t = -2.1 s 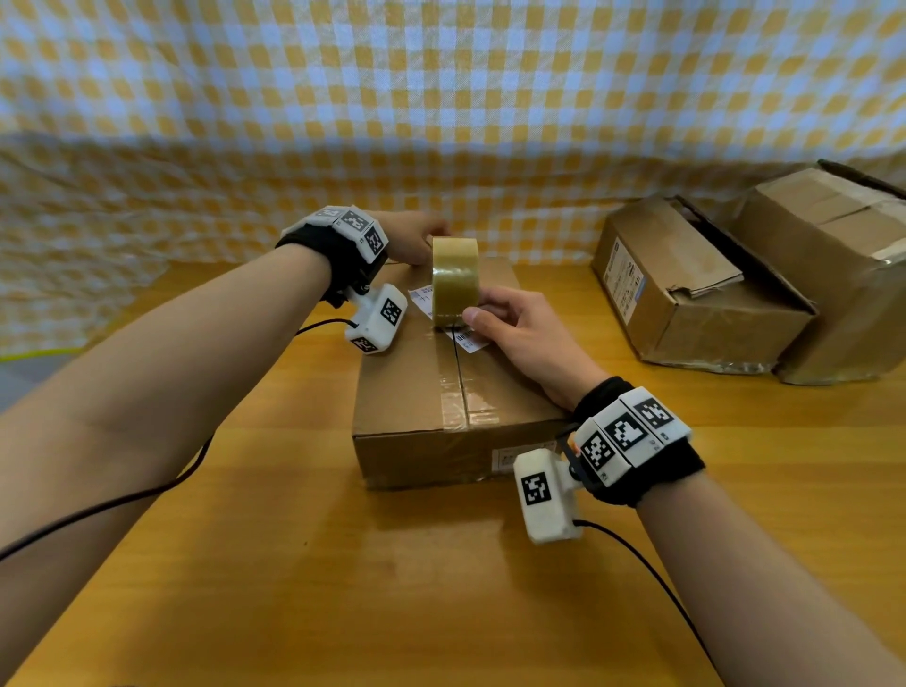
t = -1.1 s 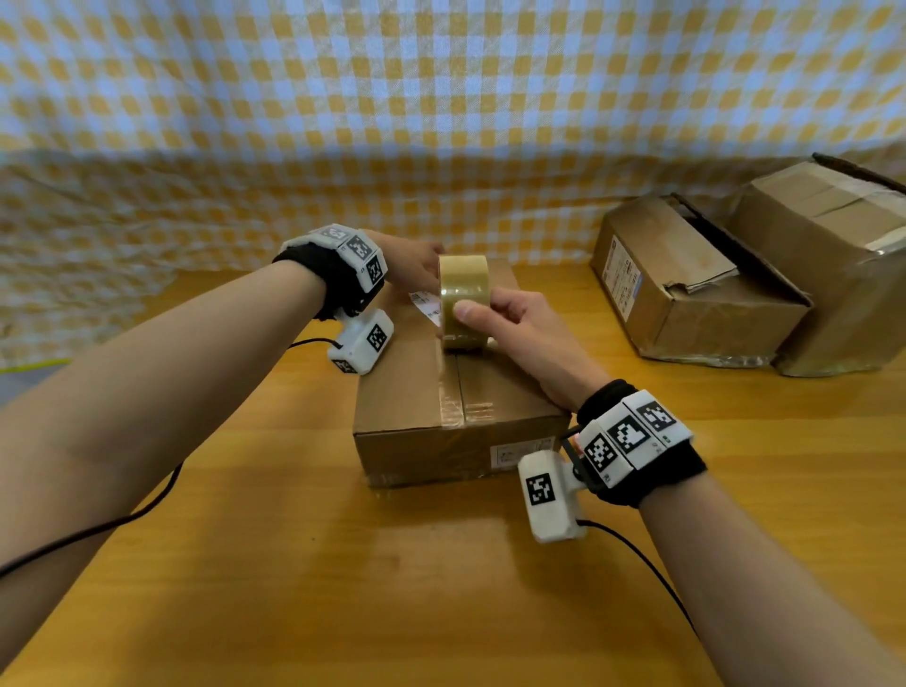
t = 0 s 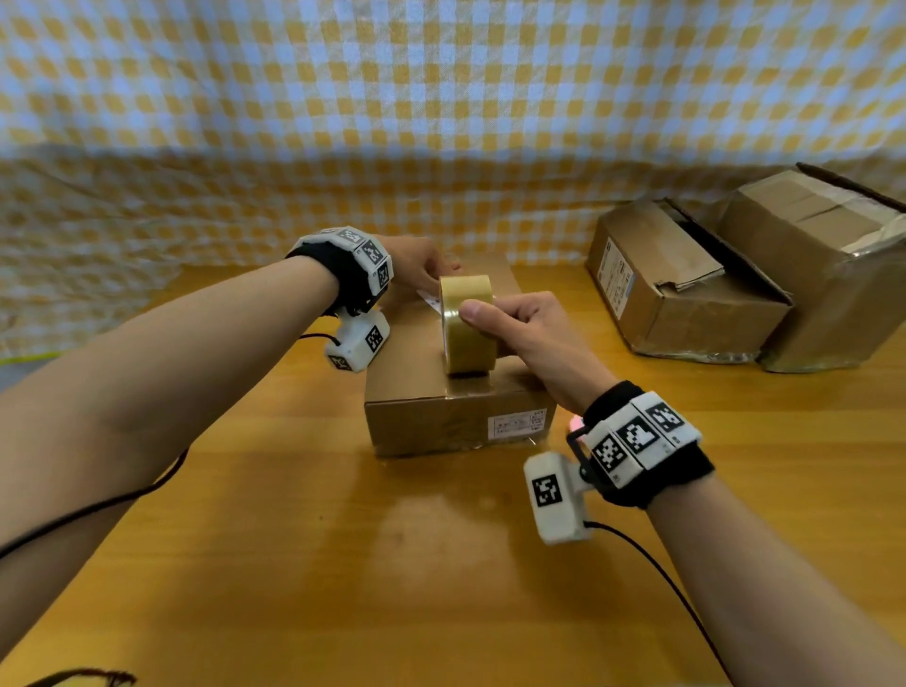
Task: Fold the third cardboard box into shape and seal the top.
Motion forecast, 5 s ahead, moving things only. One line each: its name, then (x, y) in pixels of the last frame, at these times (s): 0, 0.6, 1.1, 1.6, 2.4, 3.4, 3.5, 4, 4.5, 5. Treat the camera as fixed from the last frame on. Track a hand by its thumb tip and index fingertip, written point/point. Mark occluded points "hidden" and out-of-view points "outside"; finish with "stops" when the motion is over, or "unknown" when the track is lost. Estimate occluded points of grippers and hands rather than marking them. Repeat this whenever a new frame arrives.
closed cardboard box with white shipping label: (453, 360) (452, 352) (447, 343) (448, 343) (454, 340) (451, 312) stops
roll of clear brownish packing tape: (469, 324) (465, 300) (466, 324) (485, 381) (477, 422) (461, 394) stops
small pink box cutter: (576, 424) (576, 424) (576, 424) (576, 424) (576, 424) (576, 424) (576, 424) (576, 424) (567, 443) (528, 336)
left hand: (456, 301)/(437, 300) (441, 293)/(441, 295) (444, 302)/(430, 302) (463, 309)/(457, 302) (470, 317)/(463, 301) (476, 325)/(457, 284) (483, 337)/(456, 288) (468, 363)/(456, 291) stops
right hand: (470, 313)/(461, 336) (447, 303)/(447, 327) (462, 307)/(453, 335) (470, 346)/(461, 378) (475, 404)/(455, 419) (461, 388)/(435, 382) (461, 384)/(434, 379) (543, 389)/(542, 396) (570, 431)/(559, 422) (546, 337)/(529, 324)

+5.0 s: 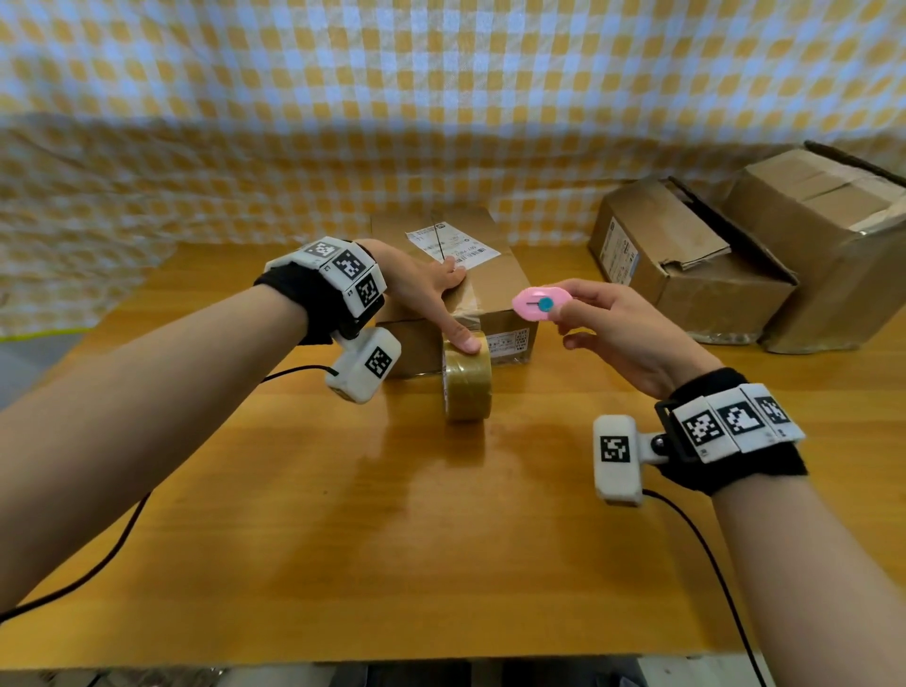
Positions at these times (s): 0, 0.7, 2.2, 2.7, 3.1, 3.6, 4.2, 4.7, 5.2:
closed cardboard box with white shipping label: (453, 288) (451, 288) (452, 291) (453, 291) (454, 290) (454, 292) (449, 292) (456, 328) (460, 336)
roll of clear brownish packing tape: (467, 378) (467, 378) (468, 378) (470, 380) (529, 381) (611, 363) hidden hidden hidden
small pink box cutter: (541, 303) (518, 286) (572, 388) (560, 377) stops
left hand: (473, 343)/(460, 270) (474, 343)/(461, 269) (472, 340)/(461, 269) (475, 343)/(458, 268) (474, 295)/(455, 273) (478, 325)/(459, 269) (475, 329)/(458, 259) (443, 280)/(463, 243) (473, 265)/(441, 245)
right hand: (551, 314)/(533, 301) (517, 299)/(488, 282) (577, 391)/(560, 385) (472, 328)/(491, 332) (514, 329)/(522, 322) (590, 323)/(603, 313) (464, 318)/(455, 287) (437, 333)/(452, 285) (441, 334)/(453, 285)

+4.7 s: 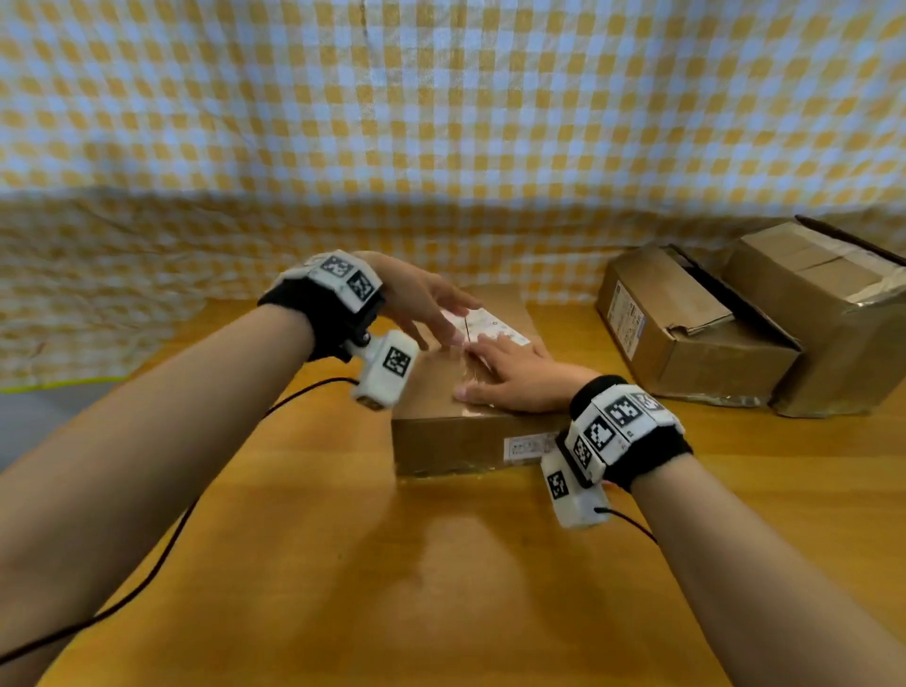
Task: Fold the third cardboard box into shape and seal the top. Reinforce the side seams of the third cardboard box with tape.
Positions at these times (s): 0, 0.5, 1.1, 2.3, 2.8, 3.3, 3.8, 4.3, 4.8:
closed cardboard box with white shipping label: (470, 385) (473, 392) (470, 317) (471, 312) (468, 328) stops
roll of clear brownish packing tape: hidden hidden (633, 416) (616, 426) (613, 384) (537, 456) (535, 471) (530, 487) (545, 484)
left hand: (459, 342)/(478, 306) (487, 325)/(456, 305) (496, 262)/(478, 196) (534, 292)/(511, 176) (556, 317)/(531, 261) (543, 479)/(524, 377) (537, 480)/(528, 401) (521, 501)/(530, 428) (521, 495)/(538, 427)
right hand: (453, 393)/(467, 345) (457, 394)/(468, 345) (482, 337)/(575, 290) (598, 438)/(618, 418) (608, 393)/(611, 389) (535, 486)/(541, 481) (539, 493)/(531, 475) (528, 467)/(505, 459) (533, 464)/(518, 468)

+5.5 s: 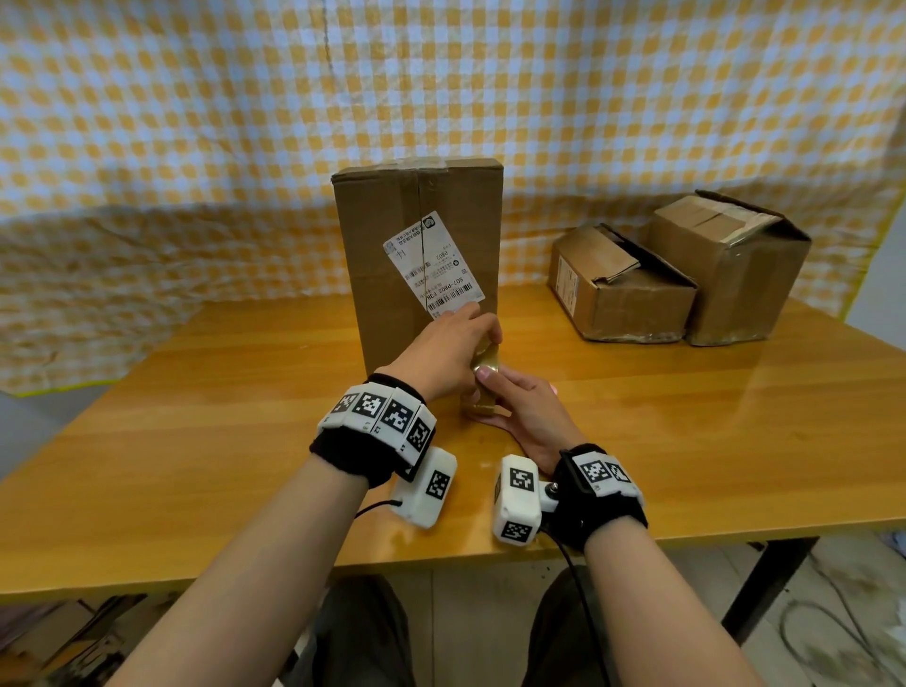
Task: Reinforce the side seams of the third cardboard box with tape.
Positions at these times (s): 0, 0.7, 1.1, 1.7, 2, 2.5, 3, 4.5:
left hand: (477, 398)/(497, 341) (473, 399)/(500, 345) (477, 396)/(497, 342) (475, 398)/(493, 334) (472, 397)/(492, 343) (471, 406)/(486, 348) (472, 404)/(473, 359) (475, 345)/(479, 340)

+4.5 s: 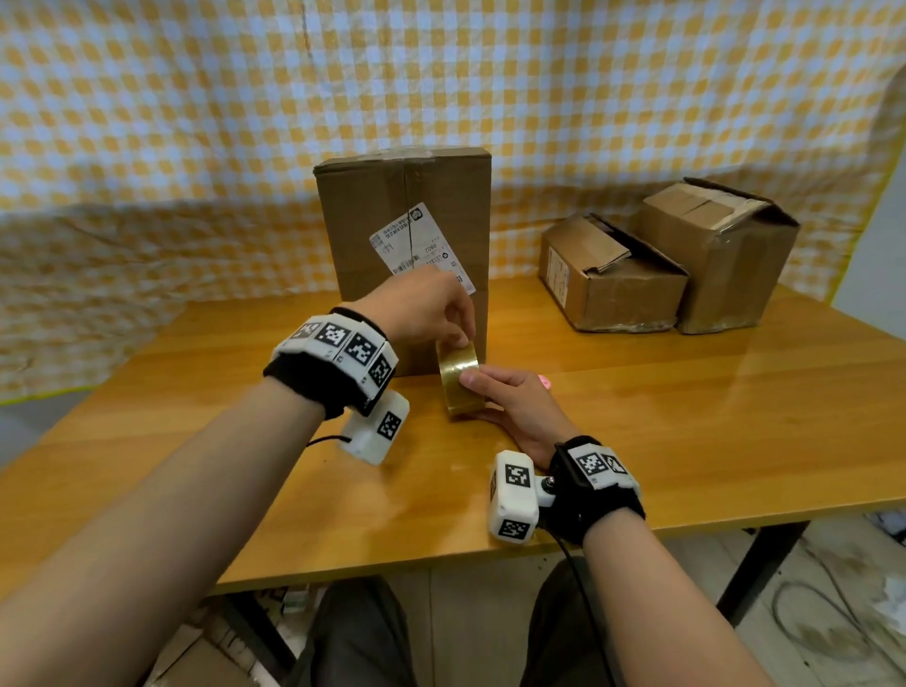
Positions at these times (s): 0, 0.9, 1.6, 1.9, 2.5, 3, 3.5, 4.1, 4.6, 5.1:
roll of clear brownish packing tape: (460, 378) (460, 381) (456, 371) (448, 364) (454, 363) (445, 380) (464, 297) (502, 158) (520, 150) (513, 143)
left hand: (466, 339)/(471, 333) (468, 338)/(465, 338) (433, 337)/(431, 336) (419, 337)/(421, 320) (382, 292)/(382, 271) (344, 258)/(341, 242) (314, 214)/(308, 193) (340, 173)/(328, 133) (331, 174)/(327, 135) (323, 167)/(325, 136)
right hand: (466, 377)/(454, 375) (465, 375)/(454, 376) (463, 363)/(461, 368) (455, 368)/(447, 360) (453, 359)/(462, 373) (450, 366)/(466, 385) (475, 281)/(477, 295) (469, 179)/(508, 176) (484, 152)/(517, 159) (480, 145)/(511, 149)

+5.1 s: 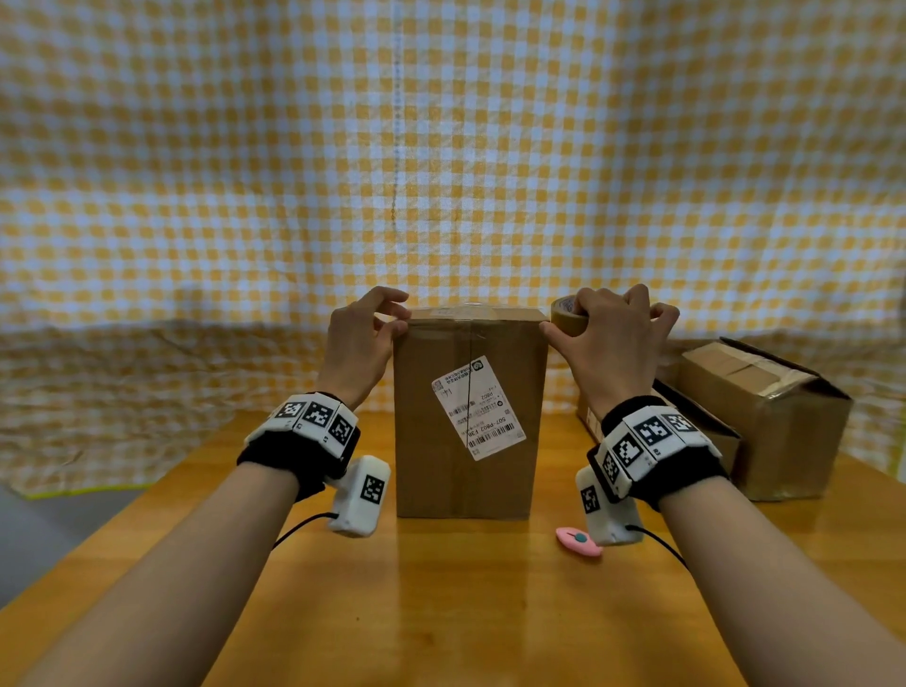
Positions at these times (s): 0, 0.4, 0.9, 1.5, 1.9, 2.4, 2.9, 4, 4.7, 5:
left hand: (401, 320)/(407, 296) (404, 325)/(410, 286) (443, 333)/(431, 324) (449, 332)/(446, 318) (482, 335)/(481, 317) (512, 325)/(479, 320) (510, 345)/(484, 321) (423, 313)/(436, 308) (455, 309)/(463, 298) (507, 308)/(493, 303)
right hand: (543, 315)/(571, 320) (540, 316)/(569, 318) (544, 316)/(572, 314) (541, 315)/(569, 311) (545, 318)/(570, 315) (547, 314)/(572, 322) (550, 315)/(557, 282) (552, 316)/(559, 286) stops

